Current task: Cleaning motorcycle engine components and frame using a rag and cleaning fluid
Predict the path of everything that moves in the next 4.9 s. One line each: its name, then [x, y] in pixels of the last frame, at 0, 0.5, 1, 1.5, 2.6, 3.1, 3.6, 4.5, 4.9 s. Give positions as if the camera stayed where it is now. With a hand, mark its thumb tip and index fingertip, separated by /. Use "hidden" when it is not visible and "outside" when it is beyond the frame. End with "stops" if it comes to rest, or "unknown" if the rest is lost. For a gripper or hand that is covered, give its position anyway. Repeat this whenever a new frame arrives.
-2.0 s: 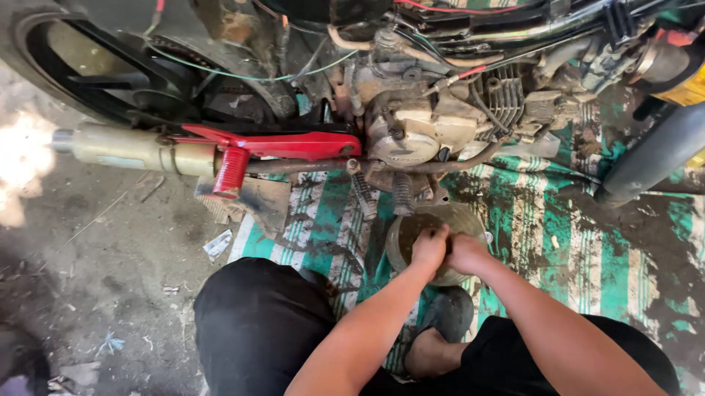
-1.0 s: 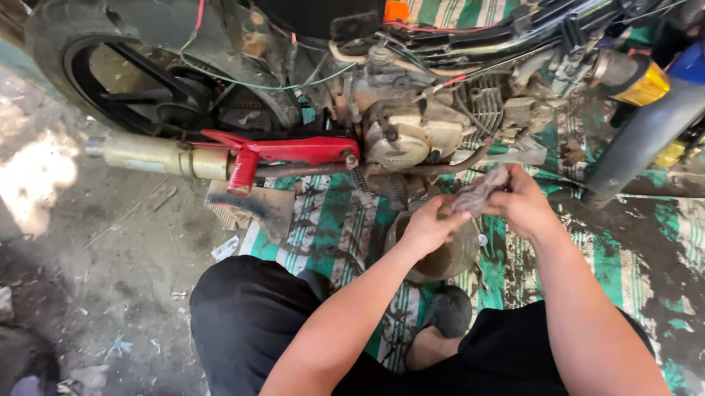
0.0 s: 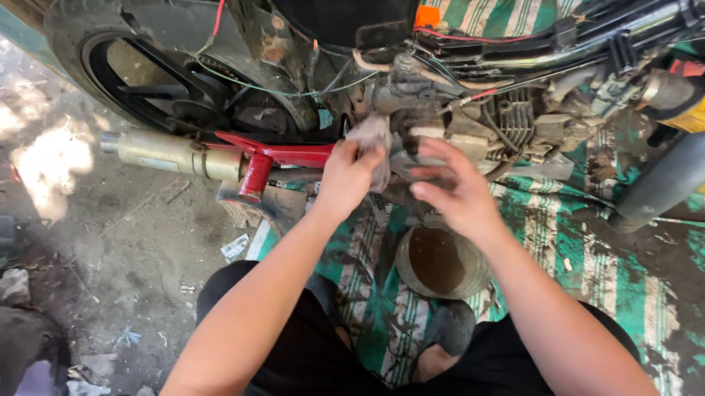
grey cleaning rag: [372, 143] [341, 116] [315, 73] [306, 73] [311, 87] [307, 68] [302, 61] [288, 134] [281, 165]
green wire with red end: [275, 92] [273, 95] [243, 89] [243, 98] [240, 93] [239, 94] [241, 92] [236, 106] [232, 97]
left hand: [381, 150]/[369, 153] [305, 123]/[300, 114] [291, 100]/[300, 90] [323, 109]/[331, 91] [329, 106]/[330, 91] [328, 110]/[329, 90] [296, 97]/[302, 85] [296, 148]/[275, 88] [275, 146]/[262, 75]
right hand: [416, 187]/[430, 140] [325, 111]/[345, 108] [311, 93]/[321, 66] [311, 84]/[300, 41] [341, 72]/[319, 56] [313, 80]/[316, 45] [308, 91]/[295, 52] [291, 157]/[302, 129] [305, 145]/[293, 132]

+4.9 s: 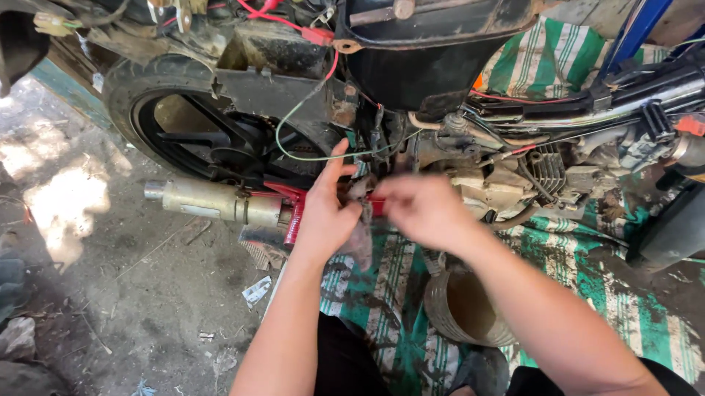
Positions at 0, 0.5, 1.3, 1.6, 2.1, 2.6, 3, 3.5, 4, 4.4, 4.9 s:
grey cleaning rag: [360, 225] [351, 218] [356, 213] [352, 206] [349, 202] [346, 217] [387, 206] [329, 92] [334, 112] [370, 146] [337, 123]
green wire with red end: [308, 158] [307, 165] [312, 169] [311, 167] [311, 164] [300, 155] [306, 166] [304, 165] [313, 169] [307, 173] [316, 173]
left hand: [354, 206]/[346, 140] [344, 210]/[351, 150] [347, 219]/[359, 159] [347, 206]/[360, 150] [340, 197]/[356, 157] [337, 181]/[339, 161] [344, 170]/[347, 163] [324, 168]/[320, 153] [337, 172]/[326, 151] [324, 174]/[320, 157] [340, 178]/[333, 162]
right hand: [387, 207]/[373, 194] [360, 130]/[335, 103] [364, 133]/[333, 99] [386, 142]/[360, 132] [381, 157]/[385, 154] [346, 220]/[361, 219] [396, 193]/[403, 168] [333, 127]/[334, 58] [318, 144]/[334, 78] [382, 173]/[366, 142] [348, 170]/[336, 108]

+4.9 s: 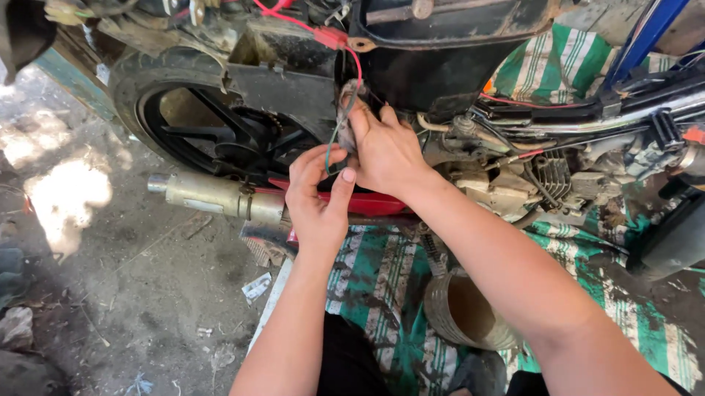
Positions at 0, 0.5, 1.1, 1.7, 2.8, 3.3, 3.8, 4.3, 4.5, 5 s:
grey cleaning rag: [348, 116] [370, 128] [383, 141] [319, 89] [269, 88] [290, 138] [314, 136] [275, 88] [255, 87] [415, 98]
green wire with red end: [327, 165] [330, 167] [346, 151] [339, 155] [318, 169] [316, 170] [305, 160] [316, 167] [304, 169] [312, 165]
left hand: [352, 170]/[345, 154] [353, 172]/[346, 155] [374, 190]/[355, 153] [374, 183]/[341, 159] [333, 183]/[321, 152] [296, 167]/[292, 140] [289, 145]/[284, 143] [328, 177]/[325, 168] [311, 176]/[315, 165] [295, 160]/[317, 155]
right hand: [357, 164]/[348, 101] [362, 146]/[377, 103] [383, 153]/[390, 123] [310, 142]/[288, 104] [265, 117]/[220, 103] [310, 168]/[292, 173] [337, 151]/[330, 150] [300, 132]/[242, 109] [273, 119]/[215, 105] [449, 113]/[422, 110]

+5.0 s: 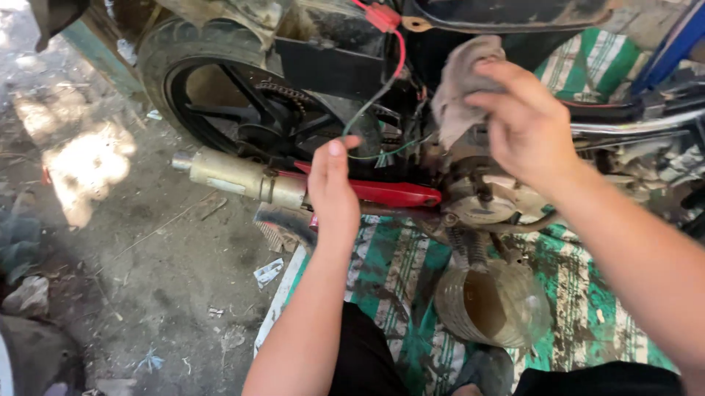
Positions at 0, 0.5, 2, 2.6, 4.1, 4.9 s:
grey cleaning rag: [463, 88] [389, 95] [417, 180] [398, 183] hidden hidden
green wire with red end: [350, 152] [334, 129] [352, 148] [344, 154] [360, 145] [356, 146]
left hand: [335, 145]/[355, 141] [331, 139]/[340, 128] [388, 147]/[401, 138] [396, 156]/[398, 155] [459, 187]/[455, 148] [482, 201]/[469, 143]
right hand: [498, 106]/[470, 101] [369, 125]/[382, 88] [436, 158]/[444, 152] [402, 169]/[404, 151] [398, 187]/[408, 168] [416, 144]/[399, 133]

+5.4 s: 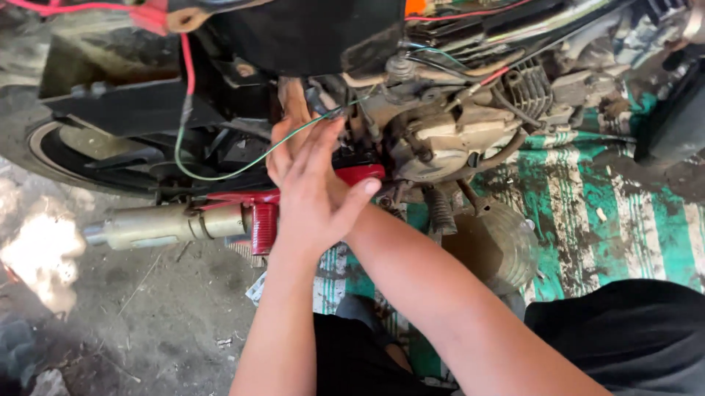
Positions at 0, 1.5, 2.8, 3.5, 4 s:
grey cleaning rag: hidden [344, 135] [344, 133] [320, 89] [354, 123]
left hand: [376, 184]/[343, 123] [314, 202]/[318, 125] [312, 201]/[312, 123] [311, 202]/[311, 123] [318, 200]/[316, 127]
right hand: [331, 110]/[289, 107] [326, 139]/[328, 135] [320, 150]/[336, 125] [281, 135]/[278, 101] [298, 137]/[335, 93]

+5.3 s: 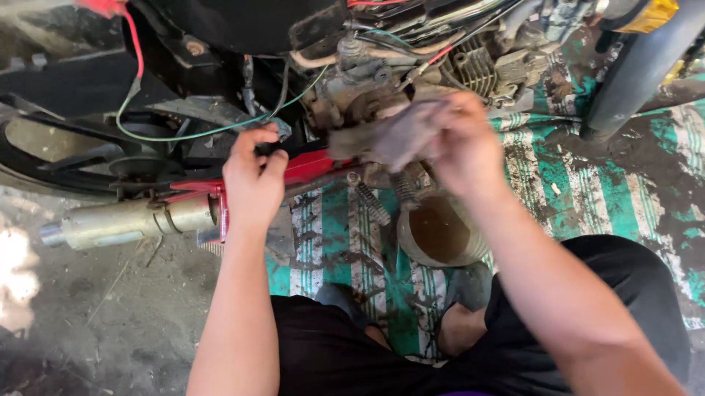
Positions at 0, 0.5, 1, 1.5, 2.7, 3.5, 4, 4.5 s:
grey cleaning rag: [394, 134] [462, 123] [510, 129] [492, 142] [514, 114] [527, 103] [535, 129] [423, 133]
green wire with red end: [182, 137] [187, 142] [191, 140] [201, 141] [207, 144] [203, 135] [230, 139] [246, 141]
left hand: [283, 154]/[278, 140] [316, 146]/[310, 116] [319, 115]/[298, 70] [307, 87]/[284, 67] [320, 99]/[323, 78] [313, 113]/[288, 74] [337, 142]/[336, 117] [337, 154]/[325, 126]
right hand: [438, 113]/[447, 114] [487, 103]/[477, 95] [565, 113]/[527, 83] [553, 124]/[527, 113] [586, 113]/[532, 70] [570, 123]/[544, 75] [581, 121]/[527, 149] [399, 169]/[402, 153]

